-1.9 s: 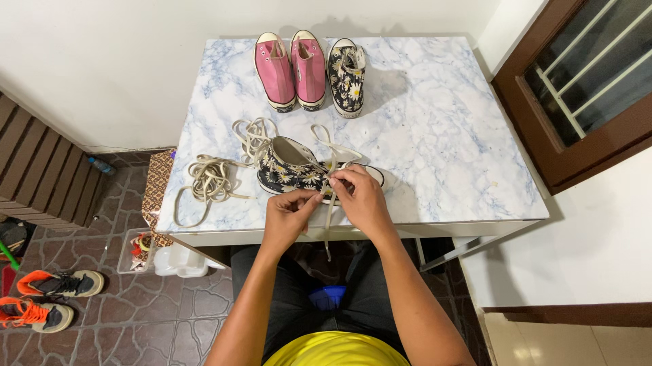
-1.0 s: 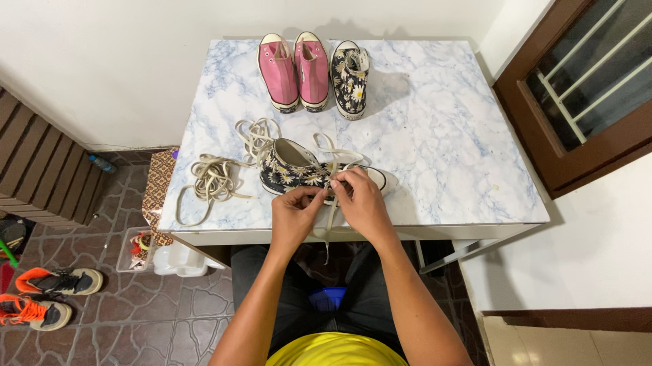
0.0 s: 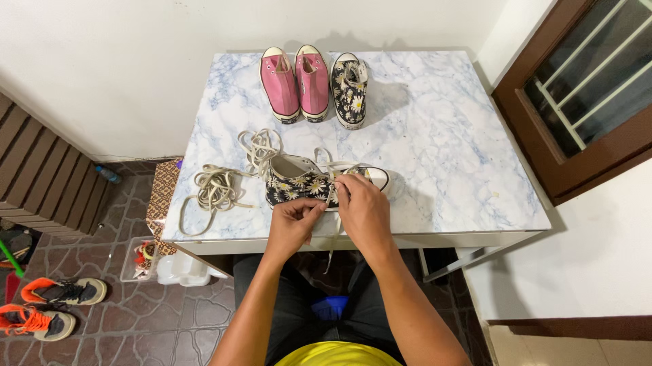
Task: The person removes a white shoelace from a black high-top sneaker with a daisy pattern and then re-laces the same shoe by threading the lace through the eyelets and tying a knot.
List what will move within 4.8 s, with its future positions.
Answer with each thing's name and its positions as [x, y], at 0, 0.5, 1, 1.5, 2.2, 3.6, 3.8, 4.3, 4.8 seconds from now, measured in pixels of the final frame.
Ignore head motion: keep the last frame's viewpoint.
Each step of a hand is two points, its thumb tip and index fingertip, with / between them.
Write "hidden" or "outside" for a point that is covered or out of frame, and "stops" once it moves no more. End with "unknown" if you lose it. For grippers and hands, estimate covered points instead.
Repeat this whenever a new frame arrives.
left hand: [323, 206]/[326, 207] [327, 199]/[327, 202] [323, 203]/[326, 205] [322, 209]/[324, 213] [333, 206]/[329, 203] [328, 223]/[328, 223] [328, 228]/[328, 228] [336, 204]/[332, 206] [331, 208]/[332, 209]

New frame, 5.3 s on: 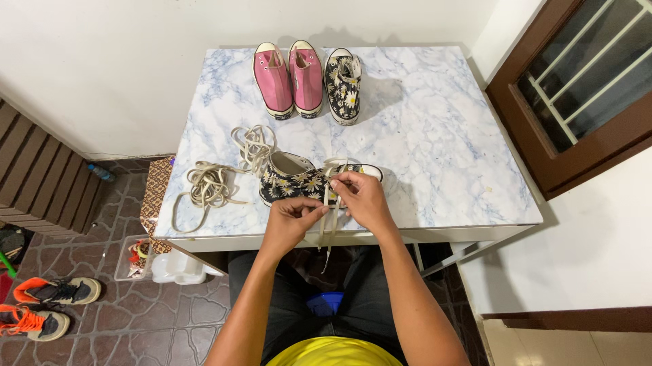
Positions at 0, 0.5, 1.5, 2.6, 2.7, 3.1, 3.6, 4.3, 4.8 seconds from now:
left hand: [324, 209]/[325, 208] [325, 222]/[324, 220] [326, 201]/[326, 200] [323, 220]/[323, 216] [324, 224]/[324, 220] [327, 199]/[323, 197] [325, 203]/[325, 202] [321, 213]/[322, 213] [322, 211]/[322, 210]

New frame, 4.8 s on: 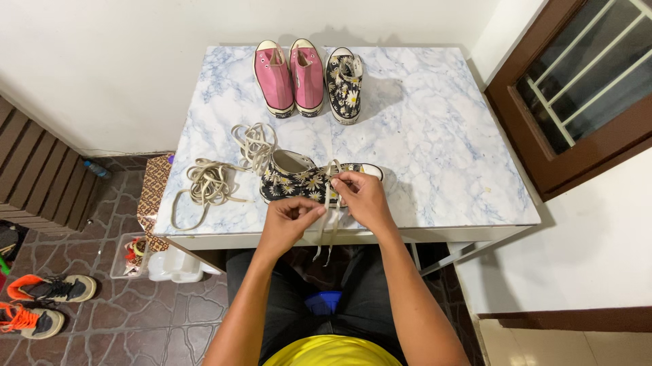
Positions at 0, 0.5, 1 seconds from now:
left hand: [322, 209]/[321, 209] [326, 197]/[324, 196] [325, 213]/[324, 210]

